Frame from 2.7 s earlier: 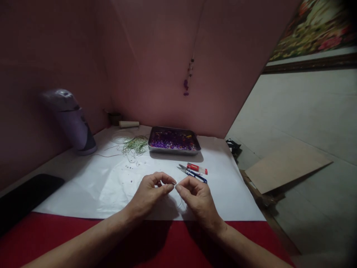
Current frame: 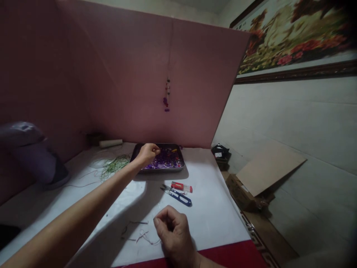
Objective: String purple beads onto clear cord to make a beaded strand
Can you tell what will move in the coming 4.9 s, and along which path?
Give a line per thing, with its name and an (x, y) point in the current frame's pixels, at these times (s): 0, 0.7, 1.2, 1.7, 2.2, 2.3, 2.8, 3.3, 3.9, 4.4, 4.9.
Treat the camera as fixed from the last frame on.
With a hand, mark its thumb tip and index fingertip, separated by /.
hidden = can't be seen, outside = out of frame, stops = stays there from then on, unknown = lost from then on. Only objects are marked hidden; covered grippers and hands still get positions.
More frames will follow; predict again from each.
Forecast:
large purple bead: hidden (152, 202) (152, 208) stops
short length of clear cord: (155, 240) (159, 217) (157, 218) (157, 218) (157, 215) stops
left hand: (160, 153)/(160, 153) (153, 201)/(155, 201) (154, 206)/(158, 206) (155, 207)/(159, 207) (155, 207)/(159, 206) (156, 207)/(160, 207) (156, 210)/(160, 208) (156, 209)/(160, 208) (156, 213)/(158, 206) (155, 212)/(157, 205) (155, 209)/(156, 202)
right hand: (155, 220)/(157, 229) (161, 216)/(163, 226) (159, 219)/(161, 228) (159, 219)/(162, 229) (159, 218)/(161, 227) (159, 218)/(160, 226) (159, 218)/(162, 227) (158, 218)/(161, 226) (158, 217)/(159, 224) (159, 217)/(159, 224) (159, 217)/(158, 214)

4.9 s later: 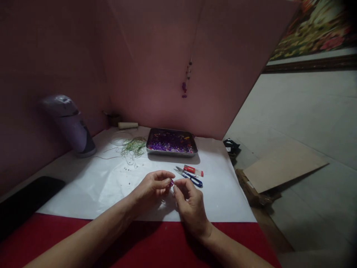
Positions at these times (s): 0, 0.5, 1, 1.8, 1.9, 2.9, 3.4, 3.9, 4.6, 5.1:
large purple bead: (172, 182) (171, 182) (174, 185) (173, 185) (168, 190) (170, 196) (172, 189) (171, 186) (170, 183) (167, 180)
short length of clear cord: (173, 185) (172, 186) (173, 186) (171, 181) (169, 183) (187, 181) (189, 200) (186, 192) (178, 189) (178, 195)
left hand: (174, 181)/(174, 176) (173, 181)/(173, 176) (175, 182)/(174, 178) (170, 176)/(168, 182) (168, 175)/(167, 180) (177, 186)/(182, 185) (167, 196)/(178, 183) (172, 185)/(177, 179) (171, 182)/(173, 180) (168, 178)/(170, 177)
right hand: (176, 189)/(175, 186) (175, 187)/(176, 181) (174, 190)/(173, 185) (174, 189)/(173, 183) (173, 188)/(173, 175) (201, 163)/(201, 164) (207, 161)/(206, 164) (200, 163)/(200, 158) (181, 182)/(179, 187) (186, 178)/(182, 177)

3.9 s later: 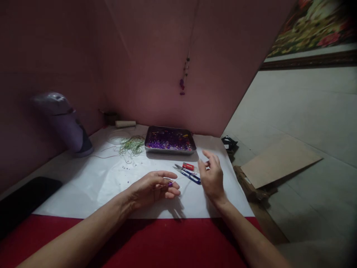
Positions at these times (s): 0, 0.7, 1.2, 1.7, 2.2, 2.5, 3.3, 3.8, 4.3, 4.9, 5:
large purple bead: (170, 184) (169, 181) (166, 178) (170, 182) (174, 181) (176, 180) (174, 180) (174, 181) (173, 181) (166, 178) (167, 179)
short length of clear cord: (185, 189) (177, 186) (178, 192) (174, 188) (172, 182) (172, 181) (171, 181) (171, 181) (174, 184) stops
left hand: (171, 183)/(176, 177) (170, 180)/(172, 177) (167, 176)/(169, 174) (173, 175)/(172, 177) (174, 175)/(168, 185) (172, 175)/(166, 181) (174, 178)/(169, 183) (173, 175)/(169, 184) (174, 182)/(172, 179) (168, 175)/(170, 177) (169, 176)/(171, 179)
right hand: (199, 160)/(199, 155) (180, 180)/(179, 184) (185, 175)/(181, 175) (177, 183)/(174, 181) (175, 184)/(174, 183) (177, 183)/(176, 181) (175, 183)/(173, 181) (175, 184)/(173, 181) (175, 186)/(171, 183) (180, 180)/(177, 183) (181, 178)/(178, 180)

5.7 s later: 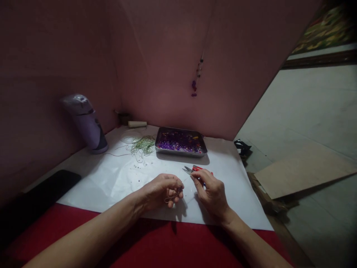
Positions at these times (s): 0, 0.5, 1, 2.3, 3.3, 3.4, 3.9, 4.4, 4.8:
short length of clear cord: (186, 183) (183, 184) (190, 185) (183, 187) (184, 188) (185, 188) (189, 196) stops
left hand: (182, 185)/(182, 188) (182, 181)/(180, 184) (186, 194)/(184, 198) (183, 180)/(183, 185) (174, 166)/(175, 165) (174, 160)/(176, 160) (184, 143)/(186, 144) (180, 140)/(181, 140) (168, 135)/(168, 137)
right hand: (195, 178)/(192, 178) (186, 181)/(183, 189) (198, 171)/(196, 175) (187, 185)/(183, 187) (188, 182)/(188, 187) (188, 183)/(187, 188) (194, 179)/(191, 182) stops

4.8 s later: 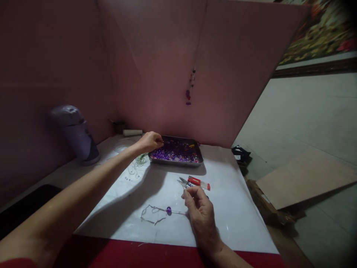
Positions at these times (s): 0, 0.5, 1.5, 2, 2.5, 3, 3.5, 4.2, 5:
short length of clear cord: (180, 213) (174, 206) (174, 203) (181, 195) (175, 182) (171, 181) (167, 182) stops
left hand: (162, 145)/(162, 146) (165, 172)/(165, 175) (170, 207)/(170, 206) (163, 184)/(164, 186) (159, 172)/(159, 175) (151, 162)/(153, 163) (128, 162)/(129, 165) (128, 165)/(129, 169) (123, 156)/(123, 158)
right hand: (187, 192)/(186, 196) (179, 204)/(178, 210) (179, 208)/(178, 213) (192, 186)/(190, 186) (195, 183)/(193, 185) (200, 184)/(197, 182) (194, 189)/(190, 187) stops

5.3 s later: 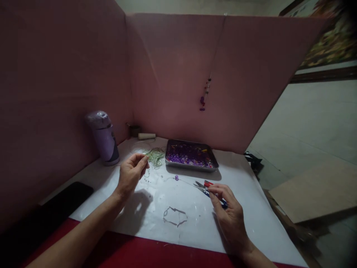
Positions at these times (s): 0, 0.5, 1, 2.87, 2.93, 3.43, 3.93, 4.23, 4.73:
coil of clear cord: (140, 150) (140, 150) (140, 150) (143, 144) (143, 143) (145, 123) (150, 121) (156, 122) (172, 144)
left hand: (149, 157)/(147, 160) (138, 152)/(137, 153) (137, 146)/(138, 147) (145, 132)/(143, 134) (146, 131)/(142, 133) (139, 108)/(136, 111) (133, 112)/(128, 113) (136, 118)/(128, 119) (156, 137)/(151, 141)
right hand: (212, 194)/(210, 193) (212, 194)/(210, 193) (212, 195)/(209, 194) (207, 193)/(205, 194) (207, 192)/(204, 194) (208, 194)/(204, 197) (207, 192)/(202, 193) (179, 176)/(180, 168) (185, 133)/(181, 142)

